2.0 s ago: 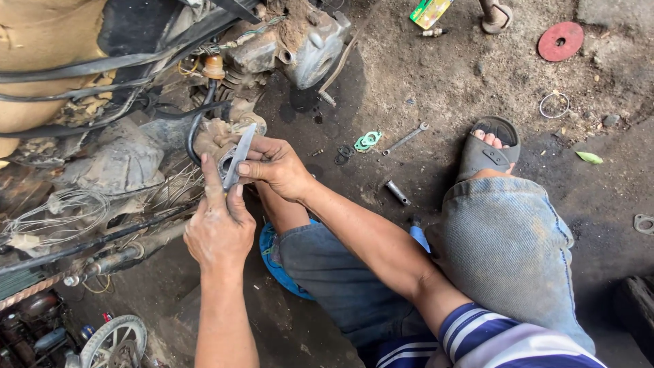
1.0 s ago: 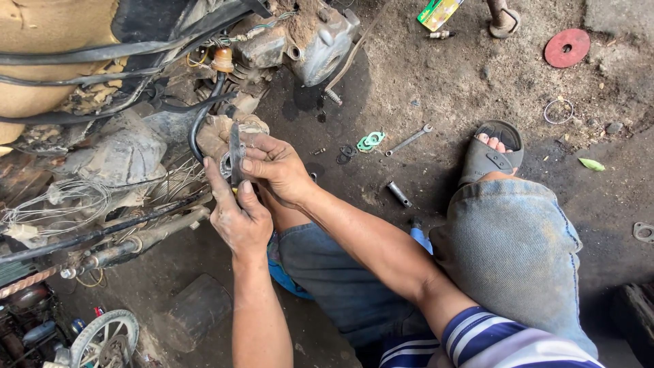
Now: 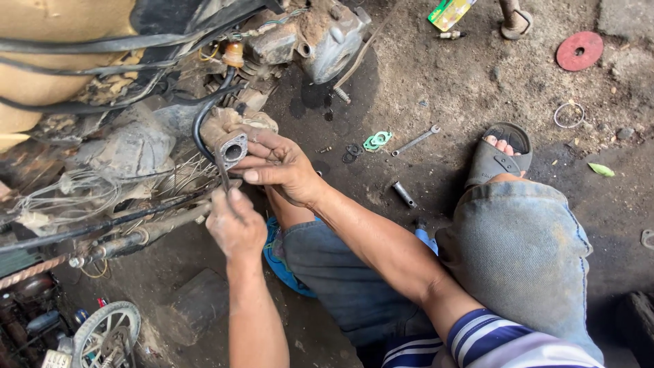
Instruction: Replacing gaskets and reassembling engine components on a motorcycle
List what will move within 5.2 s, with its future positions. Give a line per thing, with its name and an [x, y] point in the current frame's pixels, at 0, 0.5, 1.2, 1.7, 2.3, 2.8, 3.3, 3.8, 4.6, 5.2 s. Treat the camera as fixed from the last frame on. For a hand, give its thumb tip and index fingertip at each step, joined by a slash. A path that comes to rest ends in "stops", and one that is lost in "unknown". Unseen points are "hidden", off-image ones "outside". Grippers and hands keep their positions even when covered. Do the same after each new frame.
yellow-handled knife: [226, 186] [237, 175] [251, 162] [227, 176] [252, 161] [237, 169] [250, 171] [249, 167] [250, 176] [233, 172]
left hand: [233, 192]/[237, 189] [258, 175]/[256, 177] [255, 172]/[248, 176] [234, 187]/[214, 173] [256, 162]/[212, 142] [244, 176]/[204, 154] [256, 174]/[199, 159] [252, 173]/[194, 161] [258, 178]/[259, 179] [237, 175]/[245, 174]
right hand: [245, 181]/[238, 128] [240, 169]/[242, 135] [242, 168]/[244, 131] [247, 179]/[243, 130] [250, 131]/[250, 137] [272, 125]/[246, 130] [280, 125]/[245, 138] [275, 122]/[251, 137] [249, 165]/[244, 129] [253, 141]/[244, 130]

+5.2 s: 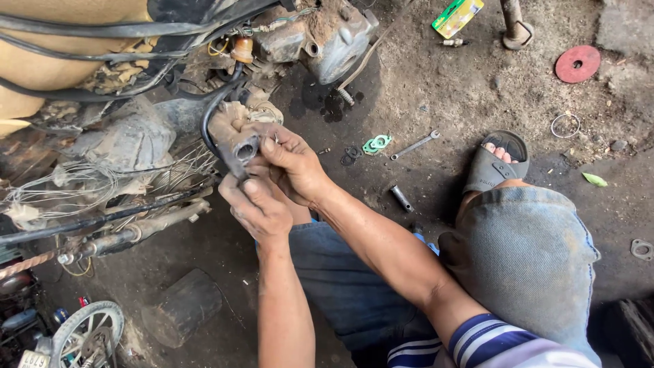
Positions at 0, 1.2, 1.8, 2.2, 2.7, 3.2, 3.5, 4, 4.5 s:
yellow-handled knife: [238, 172] [251, 176] [235, 178] [251, 176] [245, 171] [251, 167] [248, 171] [248, 164] [250, 177]
left hand: [243, 175]/[250, 174] [257, 179]/[218, 152] [247, 185]/[215, 162] [257, 178]/[214, 142] [252, 174]/[196, 143] [261, 173]/[230, 138] [259, 175]/[217, 143] [257, 168]/[231, 142] [264, 173]/[200, 145]
right hand: [260, 140]/[250, 129] [252, 161]/[251, 129] [286, 126]/[250, 133] [268, 143]/[251, 134] [270, 131]/[247, 136] [261, 141]/[259, 144] [265, 130]/[253, 137] [247, 142]/[250, 134] [279, 134]/[251, 131]

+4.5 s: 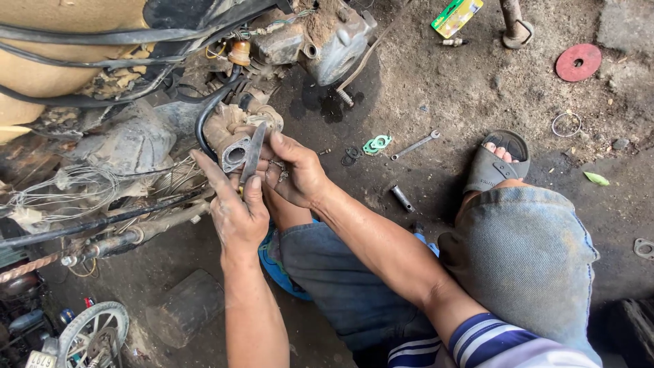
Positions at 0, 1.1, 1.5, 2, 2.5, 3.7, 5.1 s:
yellow-handled knife: [246, 177] [245, 178] [246, 177] [208, 215] [238, 184] [224, 220] [225, 219]
dirty carburetor with intake pipe: [235, 126] [233, 126] [235, 126] [247, 135] [250, 156] [242, 176] [244, 174]
left hand: [260, 173]/[196, 146] [258, 177]/[209, 148] [259, 177]/[212, 147] [190, 206]/[181, 180] [213, 173]/[225, 150] [227, 191]/[225, 196] [217, 193]/[229, 190]
right hand: [276, 134]/[248, 131] [264, 148]/[246, 129] [262, 147]/[246, 128] [277, 136]/[260, 132] [292, 128]/[281, 135] [292, 155]/[288, 150] [294, 145]/[280, 155]

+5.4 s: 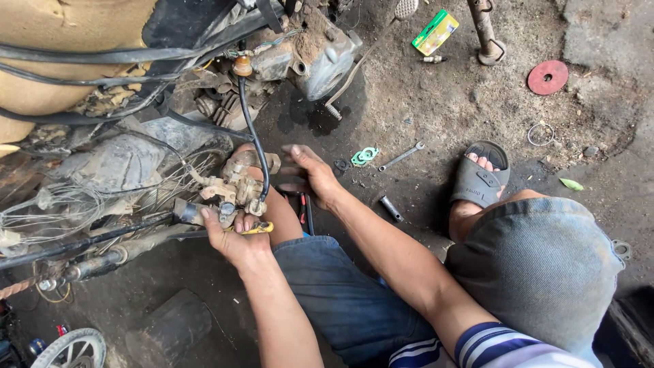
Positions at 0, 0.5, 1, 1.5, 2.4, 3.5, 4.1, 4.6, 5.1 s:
yellow-handled knife: [217, 233] [220, 242] [180, 221] [152, 218] [204, 239] [209, 235] [211, 245] [222, 242] [220, 242]
dirty carburetor with intake pipe: [233, 187] [237, 186] [219, 188] [196, 188] [201, 188] [240, 173] [227, 179] [226, 183] [223, 184]
left hand: [204, 208]/[219, 205] [215, 210]/[215, 214] [186, 182]/[193, 198] [145, 181]/[160, 198] [164, 223]/[204, 202] [239, 205]/[222, 209] [243, 212]/[212, 215] stops
right hand: [292, 146]/[284, 148] [266, 166]/[266, 165] [258, 196]/[262, 204] [260, 191]/[262, 201] [202, 170]/[230, 149] [267, 150]/[261, 162] [231, 173]/[228, 153] [221, 174]/[210, 156] [215, 176]/[208, 158]

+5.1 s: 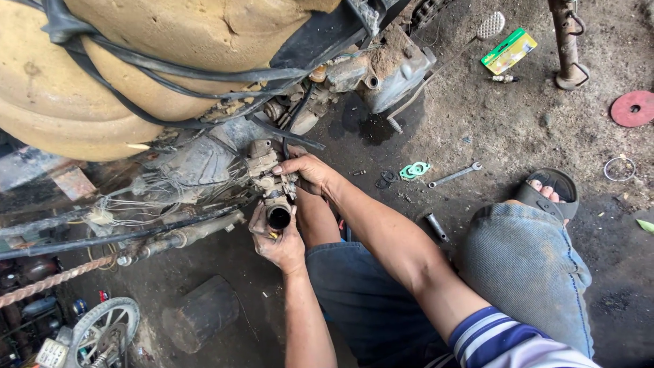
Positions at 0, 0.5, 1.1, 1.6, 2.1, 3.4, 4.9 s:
yellow-handled knife: [270, 234] [262, 230] [257, 229] [244, 220] [254, 198] [385, 184] [385, 184]
dirty carburetor with intake pipe: [271, 179] [275, 184] [287, 190] [282, 186] [285, 159] [292, 162] [292, 162]
green flange gasket: [414, 170] [414, 170] [414, 170] [414, 170] [414, 170] [408, 163] [397, 192]
blue plastic stool: [458, 280] [458, 280] [458, 280] [445, 311] [473, 303] [435, 306] [435, 306]
left hand: [295, 204]/[266, 208] [275, 202]/[264, 207] [282, 198]/[263, 206] [273, 199]/[242, 208] [281, 184]/[247, 179] [392, 211]/[369, 195] [387, 195]/[387, 194]
right hand: [271, 171]/[265, 153] [280, 173]/[296, 152] [348, 264]/[357, 253] [428, 271]/[433, 256] [420, 278]/[427, 265] [423, 160]/[420, 156] [400, 186]/[401, 194]

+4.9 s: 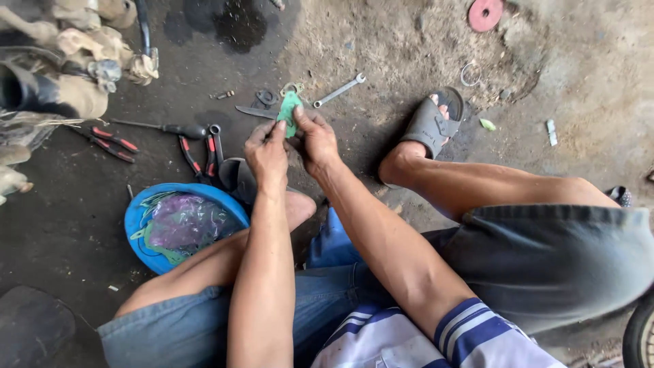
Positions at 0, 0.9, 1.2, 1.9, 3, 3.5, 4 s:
green flange gasket: [290, 112] [260, 212] [243, 367] [421, 278] [331, 275] [282, 304] [282, 336]
green flange gasket: hidden hidden hidden hidden [206, 237] [168, 362] outside
left hand: [276, 121]/[274, 120] [233, 233]/[237, 219] outside/[206, 366] [197, 257]/[198, 255] [212, 237]/[216, 248] outside outside
right hand: [292, 104]/[293, 116] [275, 226]/[242, 153] [311, 339]/[306, 282] [437, 260]/[438, 235] [340, 274]/[352, 244] [294, 307]/[301, 285] [295, 354]/[296, 320]

